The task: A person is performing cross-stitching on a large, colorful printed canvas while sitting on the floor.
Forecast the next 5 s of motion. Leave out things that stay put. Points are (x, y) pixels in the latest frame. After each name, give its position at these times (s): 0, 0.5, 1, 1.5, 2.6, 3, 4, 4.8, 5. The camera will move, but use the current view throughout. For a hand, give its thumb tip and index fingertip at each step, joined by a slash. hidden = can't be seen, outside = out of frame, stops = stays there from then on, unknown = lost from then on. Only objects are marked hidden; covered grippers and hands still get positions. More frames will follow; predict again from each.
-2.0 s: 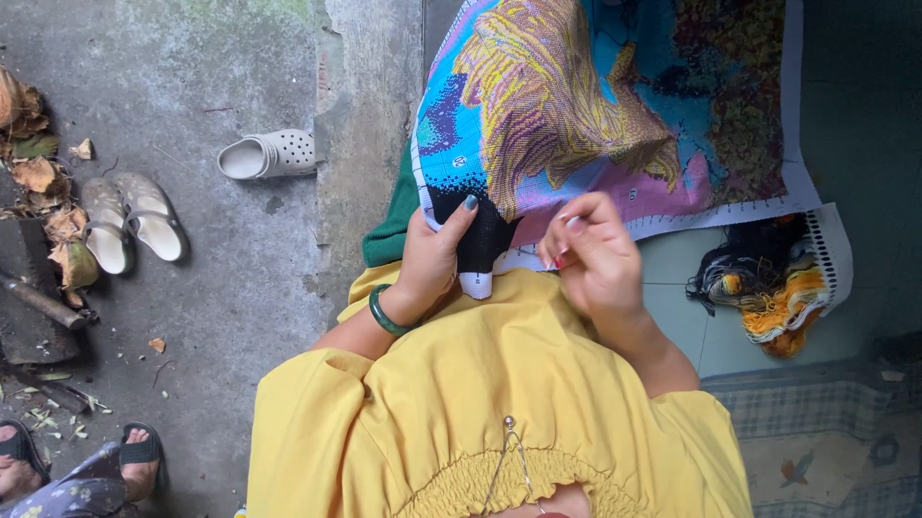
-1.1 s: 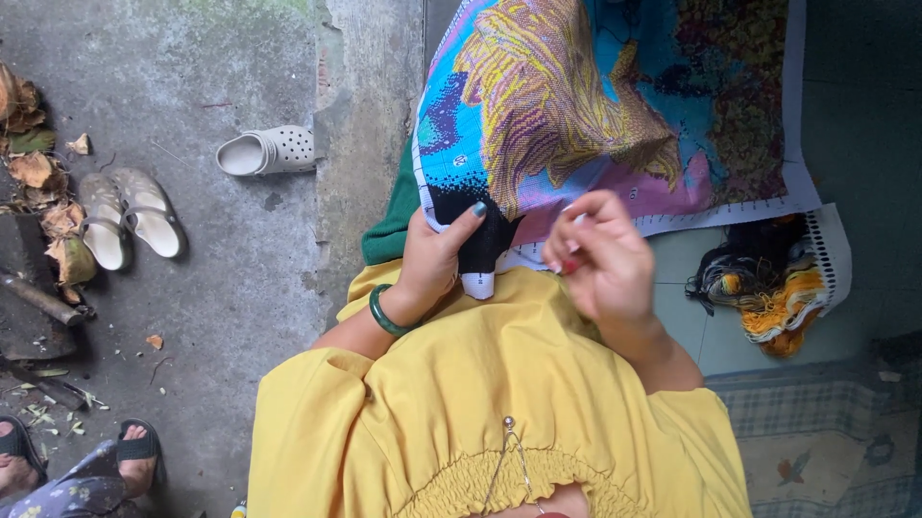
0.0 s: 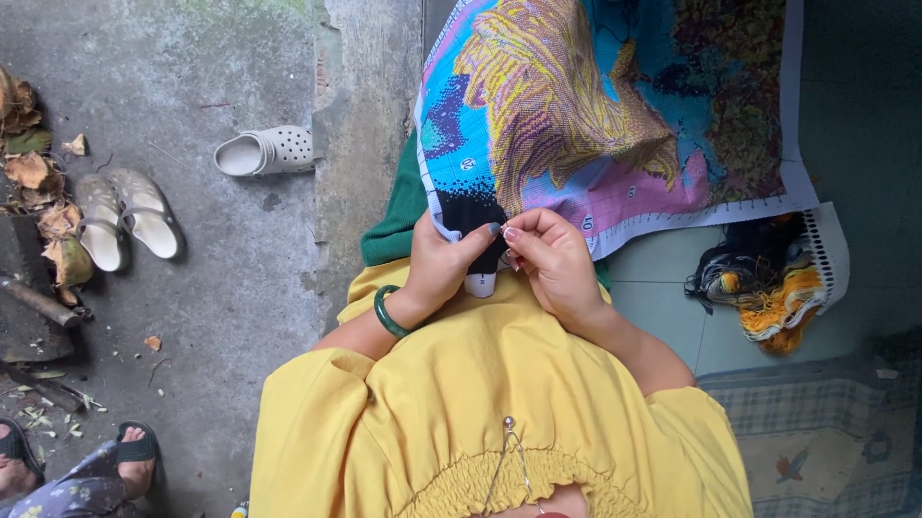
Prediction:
left hand: (492, 232)/(478, 205) (492, 233)/(481, 204) (497, 235)/(484, 206) (500, 238)/(491, 211) (499, 213)/(484, 198) (500, 213)/(485, 200) (500, 220)/(487, 202) stops

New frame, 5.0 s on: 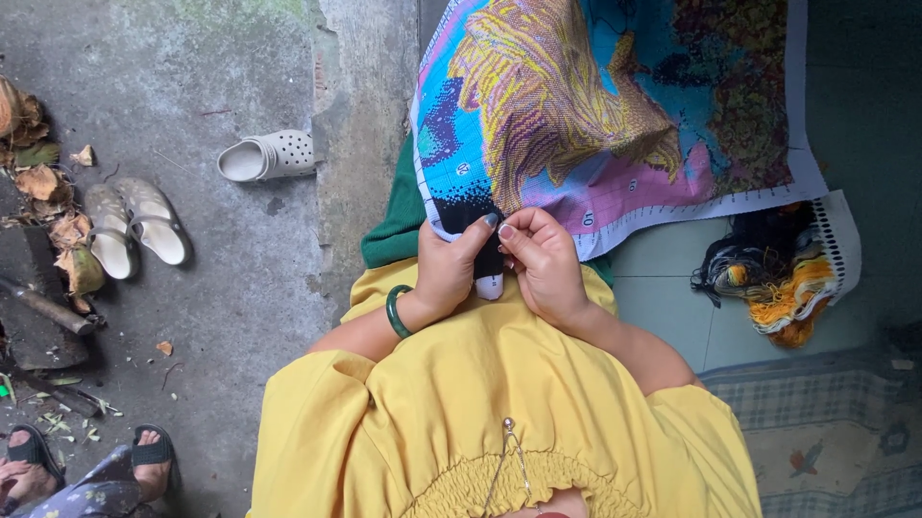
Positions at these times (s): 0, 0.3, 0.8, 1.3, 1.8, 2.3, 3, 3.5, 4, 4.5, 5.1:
needle with black thread: (500, 226) (500, 224) (499, 224) (500, 224) (500, 222) (500, 222) (501, 220) (503, 219) (505, 220) (511, 215) (532, 122)
right hand: (502, 226)/(503, 227) (503, 224)/(504, 227) (502, 226)/(503, 227) (504, 224)/(504, 226) (503, 221)/(504, 223) (503, 219)/(504, 224) (505, 216)/(505, 221) (506, 216)/(507, 223) (507, 216)/(508, 225) (509, 212)/(530, 202) (536, 123)/(533, 134)

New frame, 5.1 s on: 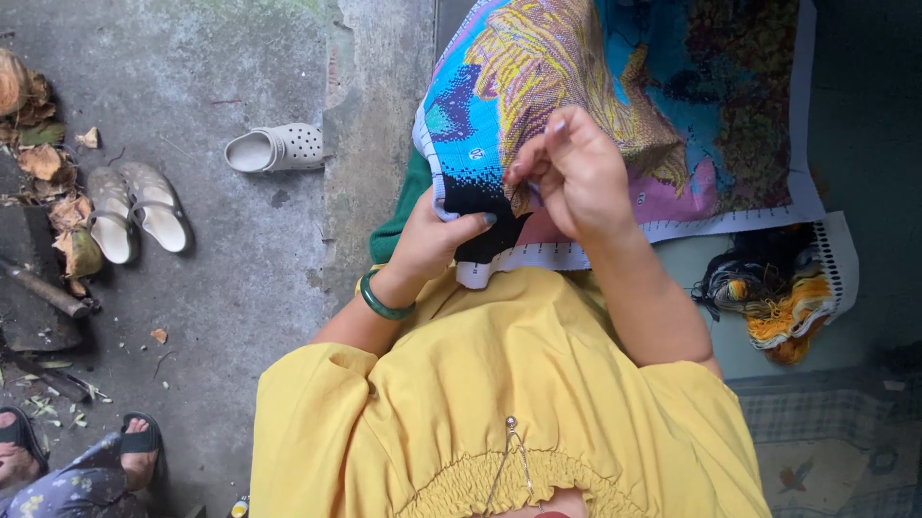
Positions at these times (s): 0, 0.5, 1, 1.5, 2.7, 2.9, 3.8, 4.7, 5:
needle with black thread: (556, 121) (545, 14) (517, 27) outside (517, 160) (508, 188) (484, 197) stops
left hand: (497, 224)/(489, 190) (469, 220)/(473, 184) (483, 209)/(479, 182) (476, 207)/(469, 168) (478, 193)/(468, 174) (476, 193)/(466, 177) (481, 204)/(467, 188) stops
right hand: (560, 122)/(555, 133) (546, 22)/(540, 34) (514, 35)/(509, 43) (521, 2)/(515, 21) (527, 159)/(519, 151) (518, 188)/(509, 183) (504, 190)/(492, 196) (515, 184)/(486, 196) (511, 184)/(485, 196)

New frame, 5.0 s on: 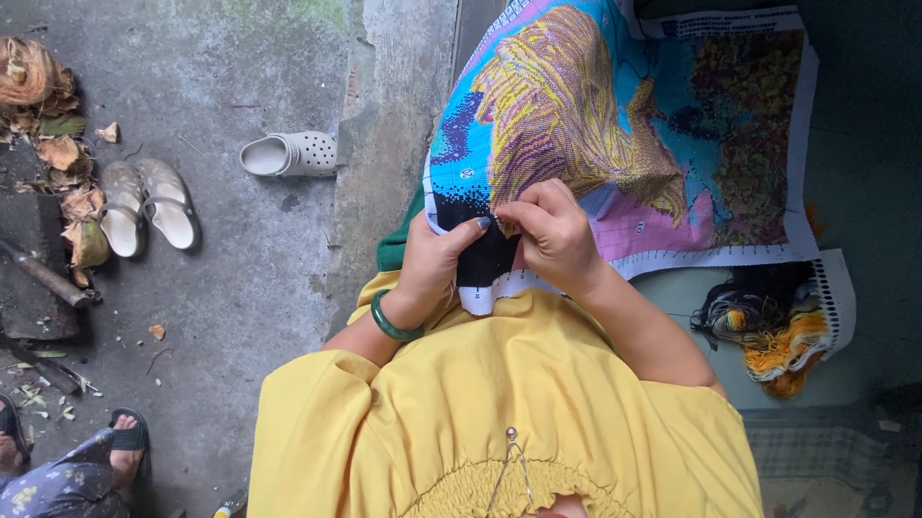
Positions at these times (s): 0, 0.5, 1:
left hand: (489, 225)/(475, 207) (481, 217)/(472, 203) (494, 174)/(496, 168)
right hand: (519, 202)/(494, 212) (505, 215)/(499, 212) (515, 379)/(463, 362)

